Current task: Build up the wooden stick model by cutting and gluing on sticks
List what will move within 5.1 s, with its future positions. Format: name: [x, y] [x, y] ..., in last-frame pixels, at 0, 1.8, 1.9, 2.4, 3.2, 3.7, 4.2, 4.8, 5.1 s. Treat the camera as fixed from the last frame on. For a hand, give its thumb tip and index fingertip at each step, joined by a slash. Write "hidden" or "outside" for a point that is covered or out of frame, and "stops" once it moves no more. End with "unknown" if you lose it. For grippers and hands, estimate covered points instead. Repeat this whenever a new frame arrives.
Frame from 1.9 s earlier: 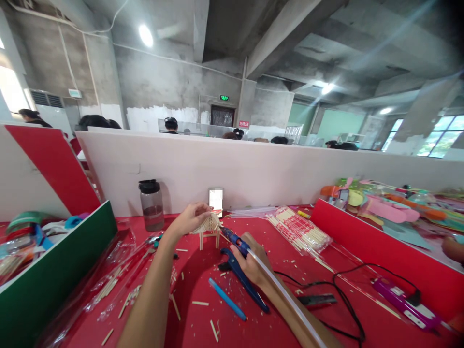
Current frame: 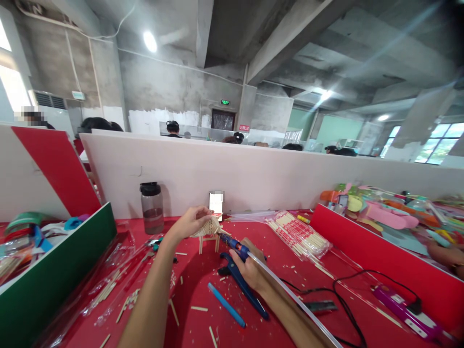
blue hot glue gun: [238, 247] [252, 251] [263, 230] [248, 224] stops
small wooden stick piece: hidden hidden hidden [215, 243] [219, 235] [218, 232] stops
left hand: [214, 217]/[212, 219] [203, 223]/[194, 229] [201, 222]/[192, 228] [220, 243]/[213, 251] [222, 235]/[219, 243] stops
right hand: [233, 249]/[237, 255] [270, 280]/[250, 259] [275, 256]/[262, 245] [252, 235]/[254, 237] [229, 239]/[225, 223] [225, 233]/[218, 224] [225, 234]/[218, 227] [221, 229]/[219, 227] [221, 229]/[219, 228]

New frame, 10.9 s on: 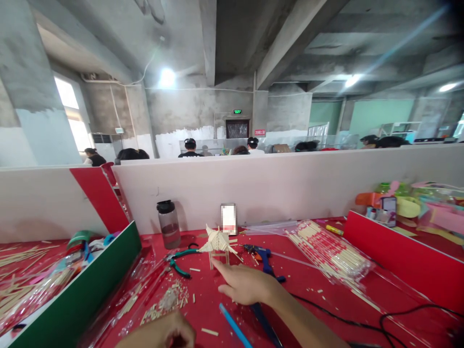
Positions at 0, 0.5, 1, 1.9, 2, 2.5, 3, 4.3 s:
left hand: outside [215, 275]/[211, 293] outside [231, 275]/[230, 278] [227, 290]/[225, 289] [196, 261]/[205, 271] [193, 263]/[206, 271] [193, 269]/[199, 280]
right hand: [220, 291]/[212, 261] outside [230, 286]/[222, 275] outside [214, 305]/[198, 297] [206, 290]/[203, 271] [215, 274]/[213, 276] [213, 270]/[213, 271]

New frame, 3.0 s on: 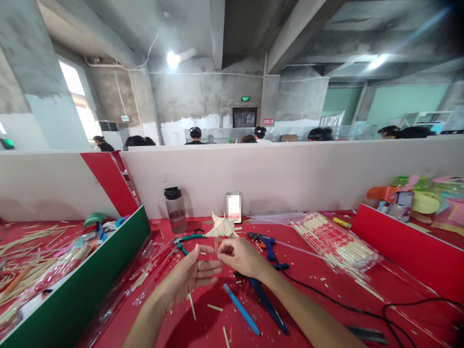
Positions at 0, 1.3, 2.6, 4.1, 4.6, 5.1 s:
left hand: [200, 246]/[212, 254] [200, 252]/[205, 261] [238, 281]/[238, 269] [169, 261]/[173, 264] [169, 270]/[171, 272] [184, 261]/[185, 262]
right hand: [221, 257]/[219, 259] [219, 253]/[218, 254] [236, 266]/[236, 268] [252, 269]/[250, 270] [251, 271]/[248, 271] [249, 271]/[247, 273]

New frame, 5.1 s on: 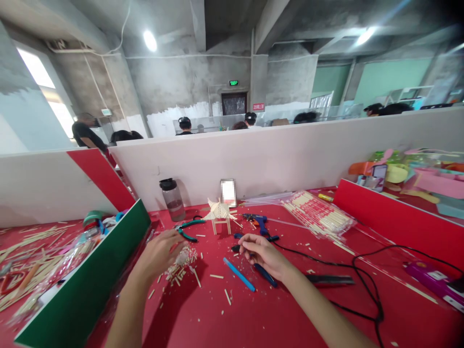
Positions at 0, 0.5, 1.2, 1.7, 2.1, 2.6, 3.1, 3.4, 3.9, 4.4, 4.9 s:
short wooden stick: [217, 276] [217, 276] [217, 276] [217, 276] [218, 277] [230, 250] stops
left hand: [185, 243]/[186, 244] [242, 281]/[256, 264] [243, 275]/[257, 268] [209, 250]/[198, 264] [209, 275]/[213, 278] [224, 250]/[226, 252] [222, 248]/[224, 250] [221, 247]/[223, 250] [223, 247]/[222, 251] [223, 247]/[222, 251] [225, 249]/[222, 256]
right hand: [242, 243]/[241, 245] [242, 245]/[234, 244] [239, 247]/[235, 251] [240, 245]/[246, 258] [247, 246]/[240, 247] [236, 252]/[234, 253] [237, 248]/[237, 251] [238, 249]/[239, 255] [238, 248]/[236, 252] [238, 250]/[236, 251] [237, 248]/[237, 256]

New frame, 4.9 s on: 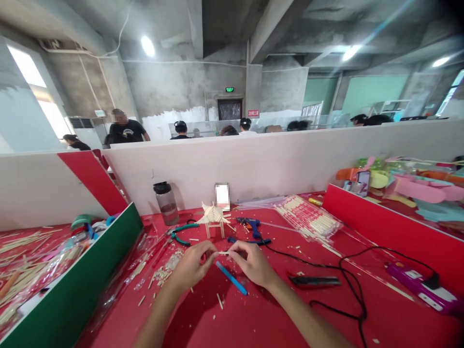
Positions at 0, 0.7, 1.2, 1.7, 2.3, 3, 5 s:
left hand: [218, 253]/[215, 260] [216, 253]/[216, 257] [223, 259]/[221, 261] [220, 261]/[223, 265] [163, 252]/[162, 244] [158, 249]/[158, 253] [155, 249]/[146, 257]

